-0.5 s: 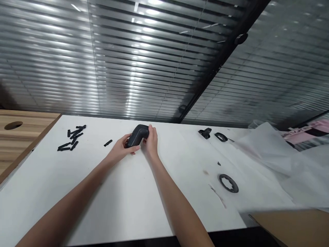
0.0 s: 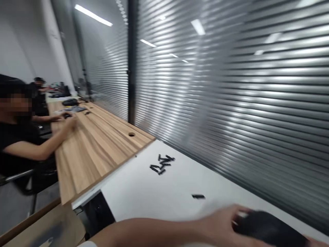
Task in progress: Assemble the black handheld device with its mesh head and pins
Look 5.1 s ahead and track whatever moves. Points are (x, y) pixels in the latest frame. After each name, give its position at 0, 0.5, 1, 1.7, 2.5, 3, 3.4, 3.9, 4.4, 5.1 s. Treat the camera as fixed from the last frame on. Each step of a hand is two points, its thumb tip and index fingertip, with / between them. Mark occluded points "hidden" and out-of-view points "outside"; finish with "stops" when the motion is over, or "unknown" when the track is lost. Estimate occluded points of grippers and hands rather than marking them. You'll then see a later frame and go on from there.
black handheld device with mesh head: (267, 230) (199, 226) (175, 207) (173, 186) (175, 190) (177, 190) (180, 200) (182, 196) (170, 179) (183, 191)
small black pin: (198, 196) (198, 196) (198, 196) (199, 209) (216, 226) hidden hidden hidden hidden (201, 209)
left hand: outside/(260, 222) outside/(211, 220) (182, 198)/(183, 217) (178, 176)/(180, 196) (176, 176)/(184, 194) (177, 178)/(187, 195) (181, 196)/(187, 198) (177, 194)/(183, 196) (168, 166)/(168, 185) (181, 180)/(185, 185)

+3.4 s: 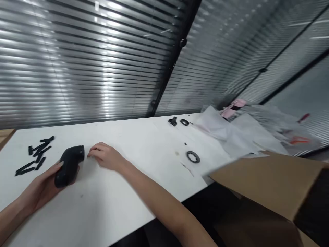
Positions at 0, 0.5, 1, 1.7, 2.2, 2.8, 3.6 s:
black handheld device with mesh head: (69, 164) (67, 160) (41, 159) (59, 157) (77, 172) (91, 174) (89, 177)
left hand: (67, 161)/(75, 156) (61, 163)/(69, 159) (33, 149)/(39, 168) (46, 152)/(63, 150) (80, 183)/(74, 157) (95, 203)/(87, 161) (92, 203)/(91, 164)
right hand: (97, 152)/(88, 157) (99, 154)/(86, 159) (93, 152)/(82, 155) (80, 152)/(82, 155) (80, 151)/(85, 151) (87, 149)/(92, 151) (87, 150)/(91, 154)

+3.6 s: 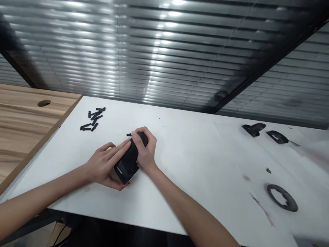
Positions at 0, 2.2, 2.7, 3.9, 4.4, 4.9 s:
black handheld device with mesh head: (130, 158) hidden (101, 141) (113, 131) (120, 127) (124, 132)
small black pin: (129, 134) (136, 131) (129, 129) hidden (133, 130) hidden
right hand: (134, 131)/(135, 136) (139, 133)/(132, 130) (134, 133)/(128, 130) (143, 128)/(142, 126) (138, 127)/(135, 125) (131, 129)/(135, 125)

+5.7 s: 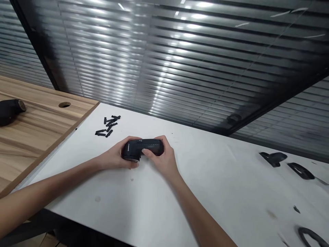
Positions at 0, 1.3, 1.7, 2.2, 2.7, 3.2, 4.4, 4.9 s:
right hand: (142, 147)/(153, 145) (150, 147)/(158, 150) (151, 146)/(160, 149) (152, 146)/(160, 149) (151, 146)/(160, 150) (151, 145)/(160, 150) (146, 147)/(158, 148) (142, 148)/(156, 147)

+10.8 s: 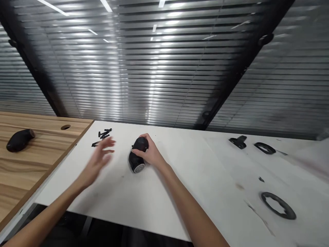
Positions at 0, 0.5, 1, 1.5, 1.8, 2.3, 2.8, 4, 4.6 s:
black handheld device with mesh head: (138, 154) (134, 152) (130, 146) (132, 157) (131, 158) (133, 157) (141, 163) stops
left hand: (117, 155)/(115, 140) (134, 172)/(135, 152) (128, 158)/(129, 140) (129, 170)/(132, 151) (129, 172)/(132, 151) (135, 170)/(133, 150) (141, 178)/(139, 151) (144, 188)/(141, 151) (145, 191)/(141, 151)
right hand: (132, 150)/(139, 141) (127, 152)/(135, 138) (134, 143)/(139, 140) (157, 136)/(145, 151) (159, 140)/(143, 152) (160, 139)/(147, 150) (162, 133)/(150, 147) (151, 137)/(145, 147) (151, 134)/(144, 148)

